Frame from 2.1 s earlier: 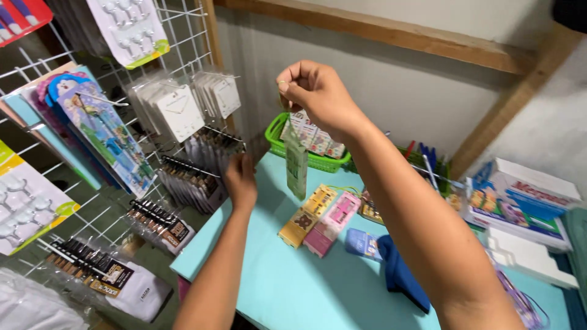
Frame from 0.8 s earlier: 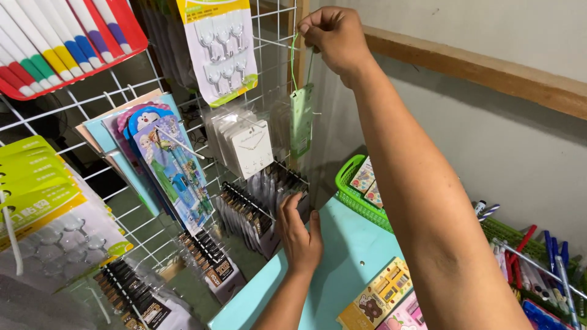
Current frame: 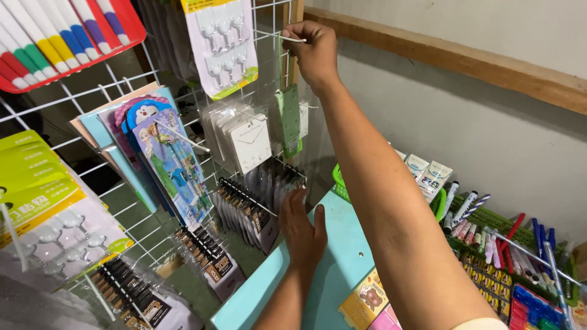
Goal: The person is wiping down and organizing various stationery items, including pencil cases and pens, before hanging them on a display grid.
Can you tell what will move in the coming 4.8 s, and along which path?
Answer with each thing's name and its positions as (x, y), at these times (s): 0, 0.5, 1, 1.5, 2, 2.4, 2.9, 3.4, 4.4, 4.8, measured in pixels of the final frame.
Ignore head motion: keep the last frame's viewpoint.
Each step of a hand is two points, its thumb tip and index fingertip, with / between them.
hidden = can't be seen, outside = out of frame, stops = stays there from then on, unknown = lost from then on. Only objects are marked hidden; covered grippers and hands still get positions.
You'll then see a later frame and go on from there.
yellow bear pencil case: (367, 301) (367, 301) (367, 301) (386, 281) (383, 260) outside (501, 301) (473, 295) (503, 321) outside
left hand: (319, 207)/(306, 189) (320, 203)/(309, 190) (389, 276)/(365, 263) (392, 292)/(366, 262) (388, 260)/(373, 246) outside/(526, 316) (475, 298)/(484, 275) (445, 276)/(457, 258) (468, 302)/(481, 287) outside
right hand: (284, 33)/(283, 34) (328, 90)/(329, 87) outside/(508, 327) outside outside outside outside outside outside outside

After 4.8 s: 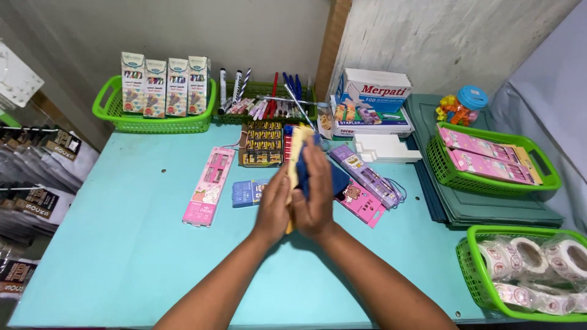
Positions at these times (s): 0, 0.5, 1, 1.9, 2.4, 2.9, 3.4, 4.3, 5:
yellow bear pencil case: (295, 170) (233, 154) (280, 146) (288, 148) (283, 148) (295, 140) (293, 132) (279, 140) (300, 152)
dark blue cloth: (319, 174) (307, 190) (308, 176) (314, 175) (305, 172) (329, 158) (317, 159) (317, 169) (316, 177)
left hand: (285, 179)/(296, 165) (215, 156)/(231, 140) (273, 172)/(285, 158) (282, 177)/(293, 162) (271, 172)/(279, 155) (293, 162)/(292, 132) (295, 161)/(290, 135) (278, 157)/(262, 126) (305, 188)/(302, 149)
right hand: (295, 186)/(307, 149) (281, 206)/(273, 198) (273, 207)/(281, 163) (288, 200)/(298, 159) (291, 194)/(281, 168) (313, 172)/(304, 148) (306, 166)/(308, 141) (299, 174)/(298, 153) (318, 158)/(312, 144)

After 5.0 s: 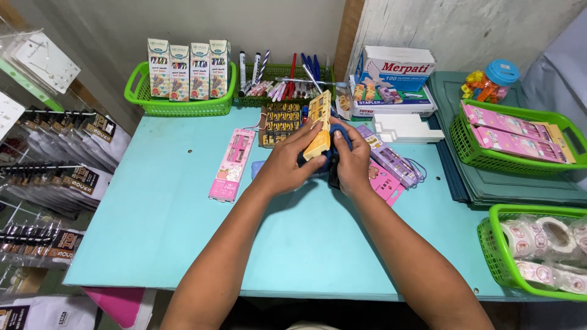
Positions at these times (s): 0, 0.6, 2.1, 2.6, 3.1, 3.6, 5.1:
yellow bear pencil case: (317, 126) (322, 127) (298, 106) (338, 130) (354, 142) (336, 109) (316, 179)
dark blue cloth: (334, 151) (336, 148) (325, 141) (351, 120) (362, 124) (350, 135) (367, 143)
left hand: (323, 163)/(320, 123) (324, 161)/(324, 127) (293, 136)/(294, 117) (330, 160)/(332, 147) (334, 176)/(338, 166) (316, 153)/(326, 135) (307, 136)/(309, 110)
right hand: (336, 133)/(329, 120) (337, 141)/(338, 137) (308, 164)/(305, 150) (360, 127)/(359, 114) (382, 119)/(383, 107) (355, 126)/(360, 117) (311, 127)/(312, 120)

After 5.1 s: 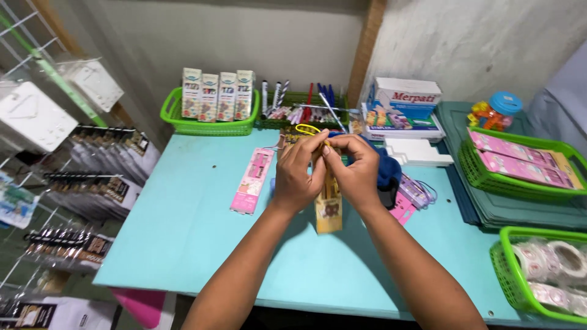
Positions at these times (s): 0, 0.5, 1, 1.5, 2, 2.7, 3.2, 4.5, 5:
yellow bear pencil case: (328, 197) (262, 184) (139, 128) (132, 92) (95, 76) (89, 81) (72, 89) stops
pink pencil case: (252, 181) (252, 181) (252, 181) (252, 181) (252, 181) (252, 181) (252, 181) (249, 180) (262, 156)
dark blue cloth: (385, 176) (385, 176) (385, 176) (385, 176) hidden hidden hidden (366, 167) (364, 140)
left hand: (323, 157)/(326, 133) (195, 125)/(173, 106) (91, 114)/(76, 104) (99, 145)/(87, 141) (113, 145)/(95, 138) (115, 143)/(99, 138) (116, 141)/(101, 136) (261, 171)/(240, 163) (264, 140)/(258, 133)
right hand: (326, 148)/(327, 142) (201, 124)/(204, 120) (90, 59)/(100, 62) outside outside outside outside/(1, 6) (350, 168)/(355, 155) (370, 150)/(378, 137)

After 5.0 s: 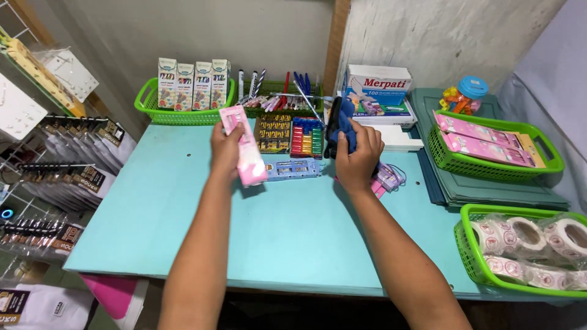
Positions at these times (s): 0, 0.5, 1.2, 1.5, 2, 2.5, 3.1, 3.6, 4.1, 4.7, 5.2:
pink pencil case: (242, 145) (284, 157) (280, 168) (238, 147) (261, 140) (276, 136) (286, 140) (286, 134) (302, 128) (297, 142) (290, 137)
dark blue cloth: (340, 126) (295, 147) (290, 153) (261, 170) (283, 178) (298, 171) (304, 171) (330, 155) (320, 141) (321, 136) (321, 136)
left hand: (243, 128)/(237, 121) (273, 138)/(287, 128) (275, 145)/(278, 124) (229, 131)/(228, 120) (240, 126)/(239, 128) (254, 126)/(244, 122) (265, 131)/(255, 129) (259, 128)/(245, 115) (287, 141)/(281, 123) (297, 150)/(299, 130) (291, 147)/(290, 127)
right hand: (341, 134)/(349, 121) (292, 171)/(284, 146) (292, 164)/(286, 144) (267, 191)/(262, 169) (291, 165)/(289, 152) (324, 142)/(310, 142) (332, 140)/(318, 137) (354, 131)/(349, 137) (299, 159)/(297, 139) (310, 155)/(304, 136) (302, 161)/(303, 133)

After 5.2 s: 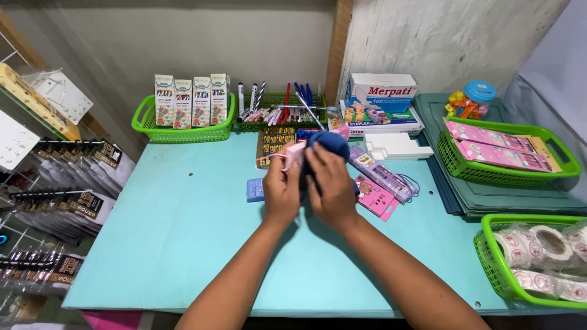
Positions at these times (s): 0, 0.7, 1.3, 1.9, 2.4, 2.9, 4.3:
pink pencil case: (295, 153) (304, 155) (271, 157) (294, 151) (289, 149) (305, 168) (200, 181)
dark blue cloth: (328, 151) (347, 144) (322, 151) (340, 173) (334, 167) (371, 172) (371, 172)
left hand: (297, 163)/(294, 142) (283, 154)/(290, 152) (247, 150)/(276, 144) (241, 152)/(269, 135) (254, 144)/(264, 143) (305, 172)/(301, 161) (168, 122)/(193, 114)
right hand: (309, 178)/(309, 150) (333, 160)/(323, 138) (307, 168)/(297, 147) (358, 146)/(341, 136) (333, 153)/(335, 132) (325, 171)/(326, 138) (194, 116)/(193, 115)

